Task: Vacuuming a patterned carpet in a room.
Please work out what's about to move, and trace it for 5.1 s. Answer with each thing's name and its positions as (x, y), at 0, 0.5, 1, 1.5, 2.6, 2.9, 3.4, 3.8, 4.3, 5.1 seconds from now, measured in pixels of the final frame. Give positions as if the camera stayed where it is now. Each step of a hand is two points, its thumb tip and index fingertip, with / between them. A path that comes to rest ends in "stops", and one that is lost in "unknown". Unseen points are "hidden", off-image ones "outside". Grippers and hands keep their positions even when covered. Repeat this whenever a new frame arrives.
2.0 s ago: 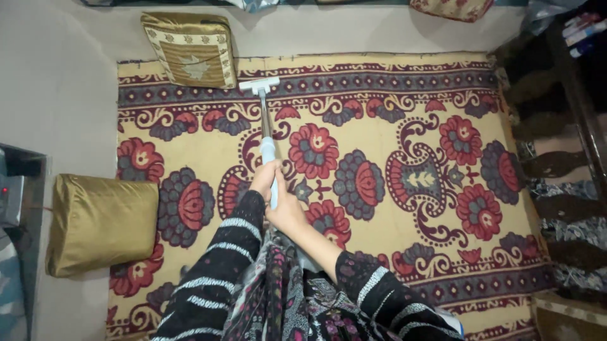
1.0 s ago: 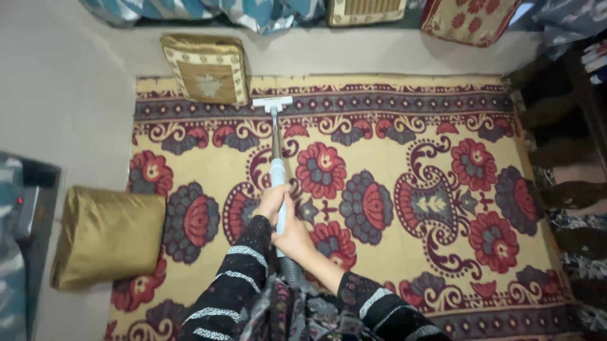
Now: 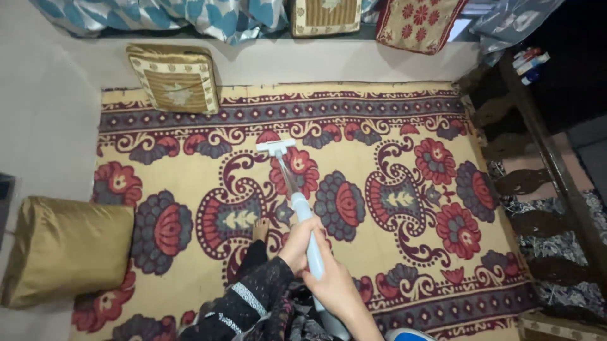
vacuum wand with pale blue handle and white floor head: (297, 195) (294, 192) (273, 110) (286, 153) (301, 171) (301, 117) (300, 188) (304, 298) (309, 231) (319, 218)
left hand: (321, 222)/(320, 227) (311, 225)/(310, 229) (283, 138)/(282, 141) (298, 184)/(297, 189) (309, 203)/(308, 207) (306, 140)/(305, 146) (308, 208)/(307, 210) (314, 326)/(313, 324) (305, 245)/(305, 253) (290, 234)/(291, 243)
right hand: (307, 274)/(321, 225) (297, 267)/(312, 227) (267, 163)/(281, 131) (287, 214)/(296, 175) (294, 234)/(307, 200) (294, 164)/(304, 132) (302, 254)/(303, 218) outside (279, 311)/(297, 278) (294, 297)/(316, 257)

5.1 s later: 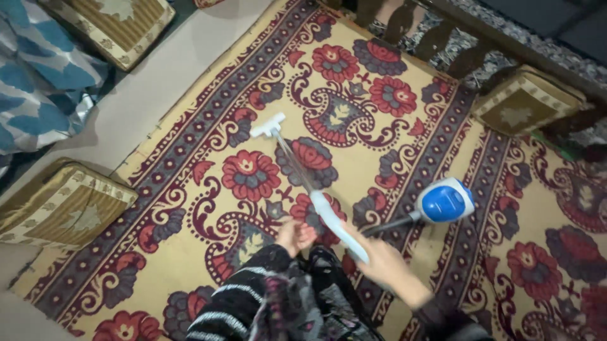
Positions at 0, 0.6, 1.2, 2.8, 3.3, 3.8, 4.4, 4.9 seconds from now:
vacuum wand with pale blue handle and white floor head: (314, 193) (316, 238) (240, 227) hidden hidden (243, 235) (159, 207) (133, 251)
gold striped cushion with leaf motif: (64, 207) (64, 207) (64, 207) (12, 195) (13, 177) outside outside (11, 165)
left hand: (298, 221)/(306, 225) (315, 231)/(326, 235) (81, 269)/(90, 263) (42, 171)/(30, 167) (62, 144)/(51, 141) outside outside outside
right hand: (359, 260)/(344, 221) (353, 319)/(349, 293) (246, 289)/(263, 262) unknown

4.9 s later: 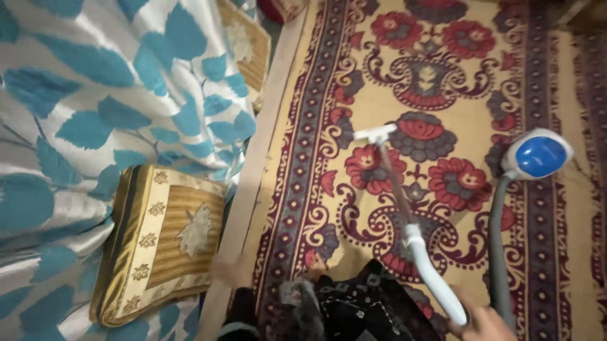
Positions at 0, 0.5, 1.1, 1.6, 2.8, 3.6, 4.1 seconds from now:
vacuum wand with pale blue handle and white floor head: (411, 226) (469, 203) (595, 157) (523, 41) outside (539, 213) outside
left hand: (239, 252)/(215, 255) (427, 219)/(426, 221) outside (539, 69)/(540, 73) outside (557, 256)/(557, 250) outside
right hand: (448, 318)/(452, 286) (490, 271)/(494, 238) outside (553, 84)/(551, 69) outside (606, 236)/(580, 211) outside

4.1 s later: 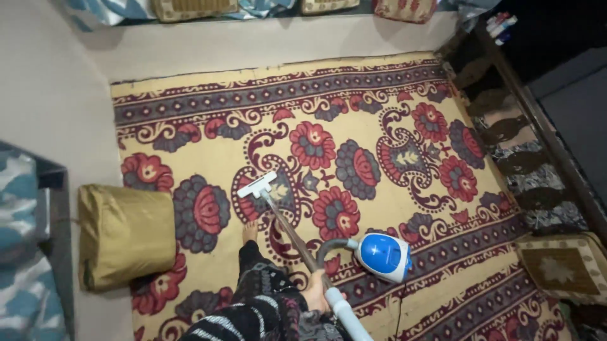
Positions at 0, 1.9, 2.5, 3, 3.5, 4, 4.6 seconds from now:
vacuum wand with pale blue handle and white floor head: (322, 279) (334, 241) (198, 168) (123, 106) (194, 188) (270, 261) (213, 228)
left hand: (321, 272)/(338, 286) (331, 235)/(331, 236) (210, 205)/(210, 204) (156, 243)/(163, 237) (200, 222)/(216, 220) (272, 247)/(278, 252) (215, 216)/(220, 220)

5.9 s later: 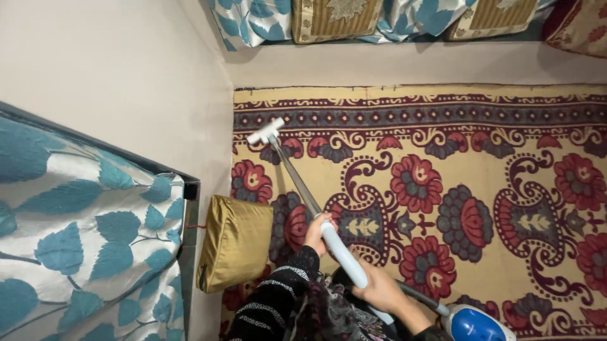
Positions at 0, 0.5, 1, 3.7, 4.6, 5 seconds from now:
vacuum wand with pale blue handle and white floor head: (322, 223) (291, 178) (352, 285) (374, 287) outside outside
plain gold satin cushion: (236, 242) (236, 242) (236, 242) outside outside outside
left hand: (328, 213)/(326, 216) (294, 182)/(299, 186) (360, 274)/(358, 276) outside outside outside
right hand: (354, 289)/(352, 262) (307, 240)/(308, 228) outside outside/(416, 324) outside outside

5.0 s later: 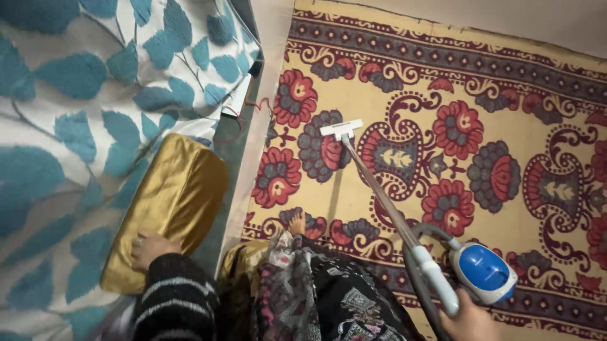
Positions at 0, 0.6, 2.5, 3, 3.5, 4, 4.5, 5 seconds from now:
vacuum wand with pale blue handle and white floor head: (416, 247) (403, 242) outside (428, 279) (410, 281) outside (427, 335) outside
plain gold satin cushion: (169, 210) (161, 183) stops
left hand: (178, 240)/(141, 237) (178, 220)/(123, 215) (217, 260)/(195, 255) (230, 271)/(213, 266) (275, 276)/(274, 278) (344, 319)/(345, 318) (316, 331)/(318, 330) (352, 319)/(357, 322)
right hand: (440, 313)/(456, 288) (424, 305)/(441, 285) outside (487, 332)/(479, 312) (458, 320)/(449, 302) outside outside outside

